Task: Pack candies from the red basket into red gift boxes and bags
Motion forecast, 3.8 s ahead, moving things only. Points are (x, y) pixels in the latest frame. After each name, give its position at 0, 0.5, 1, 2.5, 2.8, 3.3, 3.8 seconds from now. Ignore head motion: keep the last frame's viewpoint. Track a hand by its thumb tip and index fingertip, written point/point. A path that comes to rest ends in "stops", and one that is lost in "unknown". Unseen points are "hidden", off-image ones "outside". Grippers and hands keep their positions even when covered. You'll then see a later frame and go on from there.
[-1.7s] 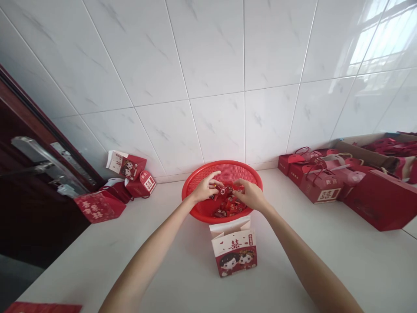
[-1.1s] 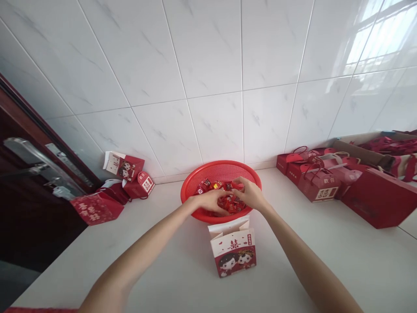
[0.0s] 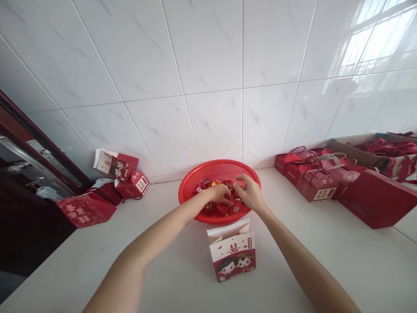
handful of red wrapped candies: (238, 186) (236, 185) (235, 185) (233, 181) (236, 183) (228, 183) (226, 182)
right hand: (234, 183)/(234, 181) (234, 184)/(233, 181) (233, 185)/(232, 181) (228, 176)/(233, 179) (232, 172)/(235, 177) (229, 176)/(231, 178) (227, 178)/(229, 180)

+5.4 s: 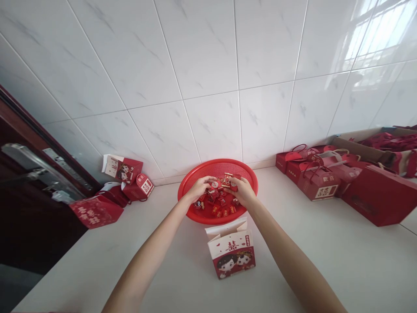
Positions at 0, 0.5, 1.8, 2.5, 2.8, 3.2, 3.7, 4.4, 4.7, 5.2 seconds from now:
handful of red wrapped candies: (227, 183) (229, 183) (224, 184) (225, 183) (219, 186) (226, 182) (227, 181) (229, 182) (233, 181) (239, 178)
left hand: (212, 188)/(217, 181) (214, 182)/(212, 175) (214, 179)/(213, 175) (213, 176)/(213, 173) (220, 179)/(222, 175) (213, 190)/(213, 191) (208, 193)/(212, 193) (216, 208)/(218, 206) (216, 188)/(218, 178) (214, 180)/(212, 169)
right hand: (227, 177)/(231, 178) (226, 176)/(229, 177) (224, 179)/(227, 179) (226, 178)/(227, 176) (218, 183)/(217, 180) (226, 176)/(227, 177) (227, 176)/(228, 177) (229, 176)/(230, 177) (232, 174)/(235, 175) (234, 170)/(236, 171)

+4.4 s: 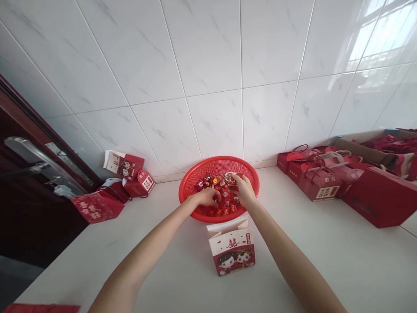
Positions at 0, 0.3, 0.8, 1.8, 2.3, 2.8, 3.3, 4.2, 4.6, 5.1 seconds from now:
cream and red gift box with cartoon couple: (232, 248) (232, 248) (232, 248) (234, 249) (235, 246) (221, 233) stops
handful of red wrapped candies: (231, 180) (235, 179) (241, 177) (235, 194) (228, 202) (224, 206) (220, 212) (219, 217) stops
left hand: (217, 206)/(219, 204) (217, 186)/(219, 176) (216, 178)/(214, 167) (220, 229)/(223, 232) (223, 235)/(224, 219) (213, 227)/(217, 207) stops
right hand: (231, 174)/(231, 175) (234, 172)/(237, 173) (236, 169)/(238, 169) (230, 194)/(230, 186) (224, 206)/(219, 204) (223, 207)/(212, 209) (221, 202)/(210, 198) (219, 213)/(217, 213) (215, 201)/(227, 203) (222, 217)/(221, 217)

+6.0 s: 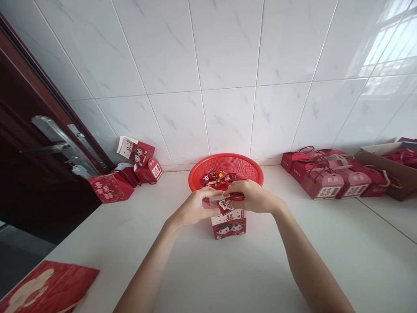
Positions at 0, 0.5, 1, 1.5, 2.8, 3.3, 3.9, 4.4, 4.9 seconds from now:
cream and red gift box with cartoon couple: (229, 220) (228, 219) (229, 220) (229, 220) (229, 220) (228, 218) (237, 225) (234, 234) (234, 235)
handful of red wrapped candies: (230, 202) (236, 191) (233, 198) (237, 190) hidden hidden hidden hidden hidden
left hand: (222, 211)/(227, 193) (223, 210)/(226, 193) (223, 211)/(225, 193) (224, 210)/(225, 192) (223, 211)/(227, 195) (224, 206)/(225, 194) (228, 209)/(228, 194) (221, 217)/(220, 220) (221, 216)/(222, 211)
right hand: (231, 203)/(227, 204) (231, 195)/(234, 195) (233, 200)/(236, 201) (227, 199)/(230, 195) (225, 202)/(219, 201) (238, 181)/(235, 182) (250, 211)/(250, 216) (252, 213)/(243, 217) (246, 216)/(244, 225)

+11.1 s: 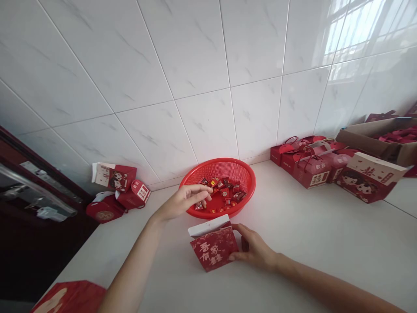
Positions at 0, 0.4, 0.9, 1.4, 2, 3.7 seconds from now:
left hand: (210, 193)/(214, 193) (222, 192)/(226, 189) (231, 198)/(238, 191) (222, 199)/(231, 189) (206, 191)/(206, 188) (227, 198)/(230, 198)
right hand: (229, 261)/(226, 229) (241, 229)/(232, 226) (238, 228)/(232, 227) (236, 231)/(231, 227) (234, 232)/(231, 229) (233, 238)/(231, 230)

